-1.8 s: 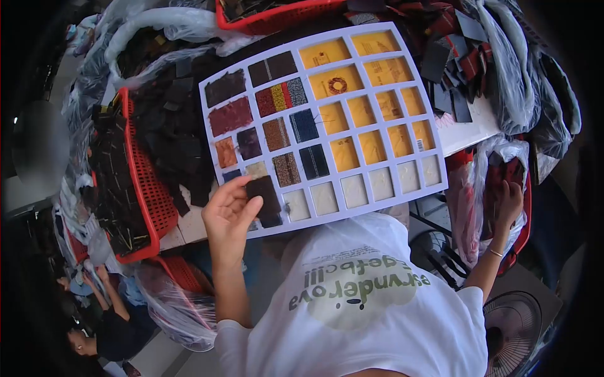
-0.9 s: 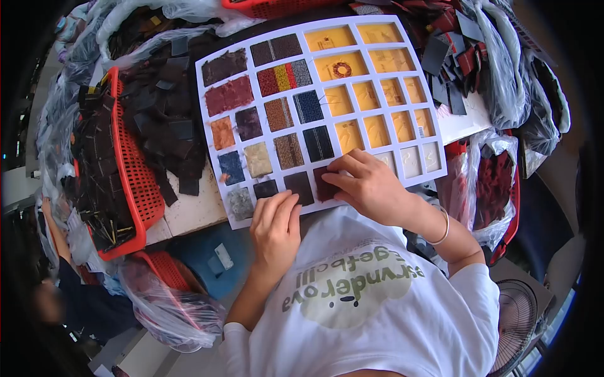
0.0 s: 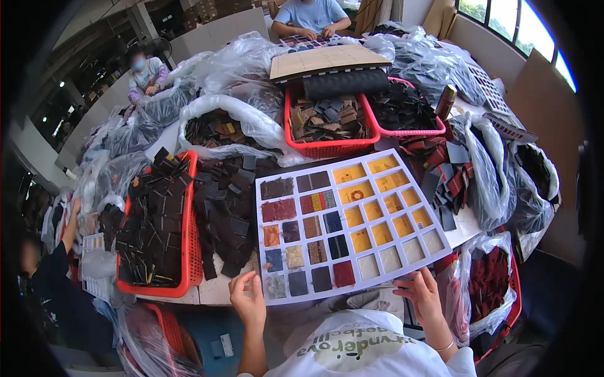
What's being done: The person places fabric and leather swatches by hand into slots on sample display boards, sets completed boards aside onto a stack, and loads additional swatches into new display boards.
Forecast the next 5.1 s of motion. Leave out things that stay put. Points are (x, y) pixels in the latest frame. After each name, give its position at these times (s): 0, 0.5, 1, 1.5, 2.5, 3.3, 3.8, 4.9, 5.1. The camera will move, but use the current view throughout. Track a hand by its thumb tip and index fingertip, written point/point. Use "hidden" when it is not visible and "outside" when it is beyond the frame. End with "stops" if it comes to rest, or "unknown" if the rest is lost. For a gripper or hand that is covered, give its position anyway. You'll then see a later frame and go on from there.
white swatch display board with multicolored stripe sample: (345, 229) (360, 184) (335, 72) (324, 56) stops
plain dark brown swatch: (322, 279) (336, 267) (316, 84) (309, 66) (309, 66) (309, 66) (309, 66) hidden hidden
small burgundy fabric swatch: (343, 273) (368, 253) (338, 81) (324, 64) (324, 64) (324, 64) (324, 64) hidden hidden
left hand: (256, 279)/(254, 274) (236, 285)/(233, 280) (285, 262)/(267, 251) (287, 260)/(272, 251) (342, 172)/(345, 173) (344, 171)/(346, 170) (344, 173)/(346, 172) (352, 180)/(349, 177) (349, 183)/(348, 183)
right hand: (419, 271)/(408, 267) (468, 223)/(460, 204) (399, 87)/(393, 86) (339, 140)/(330, 139) (338, 182)/(341, 178) (313, 80)/(319, 75) (325, 127)/(323, 117) (328, 179)/(328, 172) (337, 183)/(336, 176)

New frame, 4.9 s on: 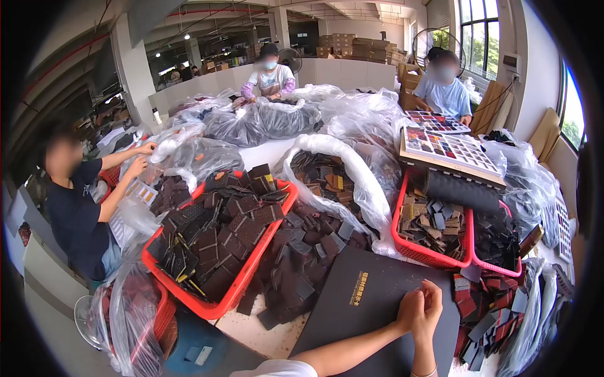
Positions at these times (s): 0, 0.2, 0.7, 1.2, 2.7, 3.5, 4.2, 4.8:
left hand: (429, 296)/(428, 292) (426, 300)/(425, 299) (427, 295)/(426, 296) (432, 300)/(430, 301) (435, 305)/(429, 304) (435, 306)/(429, 304) (432, 303)/(428, 299) (235, 244)/(223, 243)
right hand: (418, 293)/(421, 287) (423, 301)/(425, 294) (435, 297)/(426, 300) (441, 294)/(430, 303) (439, 293)/(433, 300) (439, 293)/(433, 299) (437, 292)/(430, 298) (428, 295)/(420, 307)

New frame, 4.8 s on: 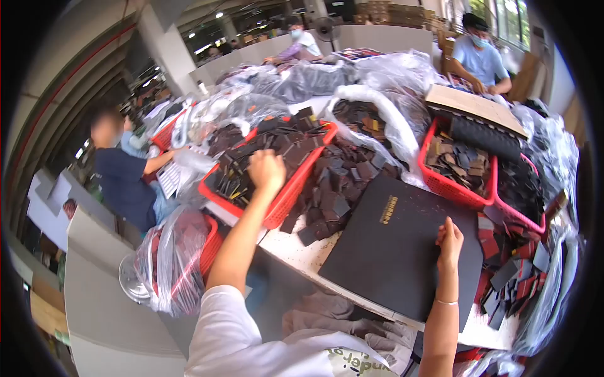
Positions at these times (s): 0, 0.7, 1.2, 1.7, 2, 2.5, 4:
wide dark brown stitched swatch: hidden hidden (406, 229) (418, 210) (419, 212) (426, 225) (421, 220)
wide red stitched swatch: hidden hidden (524, 268) (452, 205) (427, 222) (444, 226) (430, 233)
left hand: (283, 158)/(273, 159) (268, 160)/(258, 155) (402, 228)/(404, 222) (412, 205)/(416, 203) (411, 206)/(415, 205) (422, 220)/(417, 213) (418, 220)/(413, 209)
right hand: (449, 217)/(442, 229) (515, 262)/(515, 262) (505, 280)/(520, 270) (459, 211)/(461, 208) (433, 224)/(438, 222) (450, 219)/(445, 219) (438, 225)/(432, 223)

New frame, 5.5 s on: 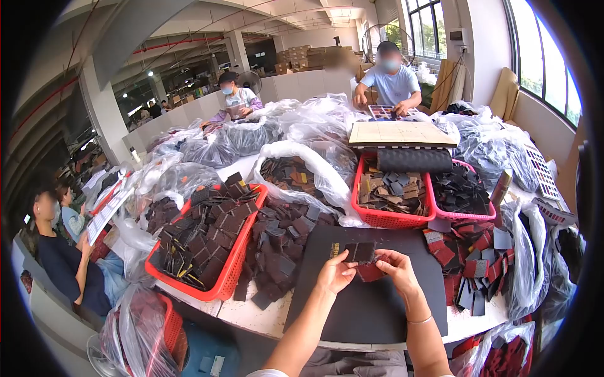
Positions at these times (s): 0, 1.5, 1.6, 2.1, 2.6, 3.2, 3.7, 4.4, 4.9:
white swatch display board: (107, 209) (159, 240) (161, 238) (197, 239) (219, 239) (370, 290) (370, 303) stops
wide dark brown stitched swatch: (359, 252) (361, 251) (362, 251) (367, 248) hidden hidden (267, 275) (301, 263) (306, 261)
wide red stitched swatch: (369, 270) (221, 280) (228, 276) (293, 275) (324, 275) (477, 312) (463, 294) (359, 271) (355, 274)
left hand: (345, 251)/(352, 252) (348, 251)/(352, 251) (349, 251)/(353, 251) (356, 249)/(359, 250) (347, 248)/(351, 248) (273, 279)/(280, 275) (258, 274)/(258, 271) (290, 265)/(292, 264) (296, 263)/(297, 261)
right hand: (378, 262)/(376, 255) (210, 264)/(206, 270) (213, 258)/(212, 265) (267, 256)/(261, 264) (292, 250)/(298, 260) (463, 292)/(462, 302) (460, 273)/(455, 278) (367, 260)/(373, 260) (364, 267)/(369, 264)

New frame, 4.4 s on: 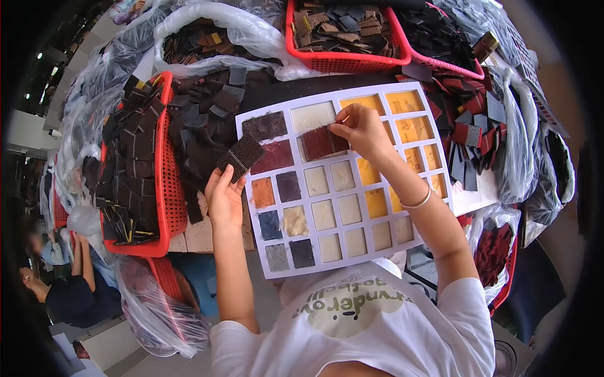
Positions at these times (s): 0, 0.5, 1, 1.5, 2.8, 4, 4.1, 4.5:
wide dark brown stitched swatch: (241, 156) (246, 149) (298, 116) (312, 123) (311, 116) stops
wide red stitched swatch: (323, 142) (319, 147) (315, 150) (315, 154) (314, 146) stops
left hand: (227, 166)/(230, 160) (234, 157)/(235, 153) (290, 119)/(281, 107) (304, 127)/(301, 113) (221, 50)/(217, 48) (297, 185)/(289, 180) (295, 190)/(289, 182) (299, 197)/(300, 181)
right hand: (332, 128)/(338, 125) (329, 139)/(335, 132) (342, 156)/(341, 148) (343, 164)/(344, 160) (520, 150)/(522, 144) (344, 190)/(338, 171) (338, 187)/(333, 167) (333, 192)/(329, 175)

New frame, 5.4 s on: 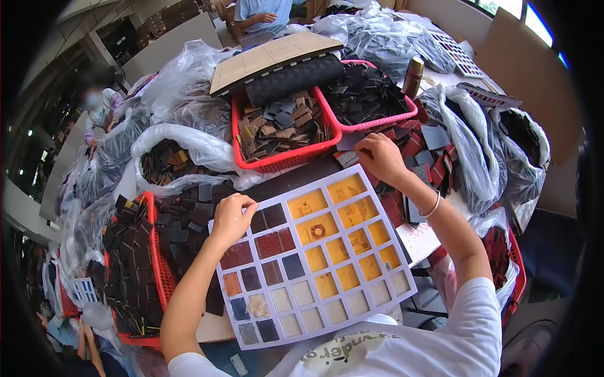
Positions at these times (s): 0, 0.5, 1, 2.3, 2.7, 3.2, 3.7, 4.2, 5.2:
tan woven striped swatch: hidden hidden (245, 140) (269, 314) (277, 297) (283, 299) stops
small black textured swatch: hidden hidden hidden hidden hidden (398, 81) (293, 234) (293, 243) (352, 263)
left hand: (256, 206)/(252, 207) (275, 149)/(266, 144) (246, 141)/(243, 141) (262, 308)/(263, 301) (274, 293)/(274, 288) (283, 300)/(280, 289) (285, 265)/(273, 252) (291, 255)/(283, 242) (305, 203)/(299, 193)
right hand: (359, 154)/(359, 150) (401, 108)/(403, 100) (402, 96)/(405, 90) (382, 103)/(384, 95) (382, 102)/(386, 92) (385, 86)/(391, 80) (297, 228)/(289, 220) (298, 244)/(288, 232) (366, 264)/(359, 256)

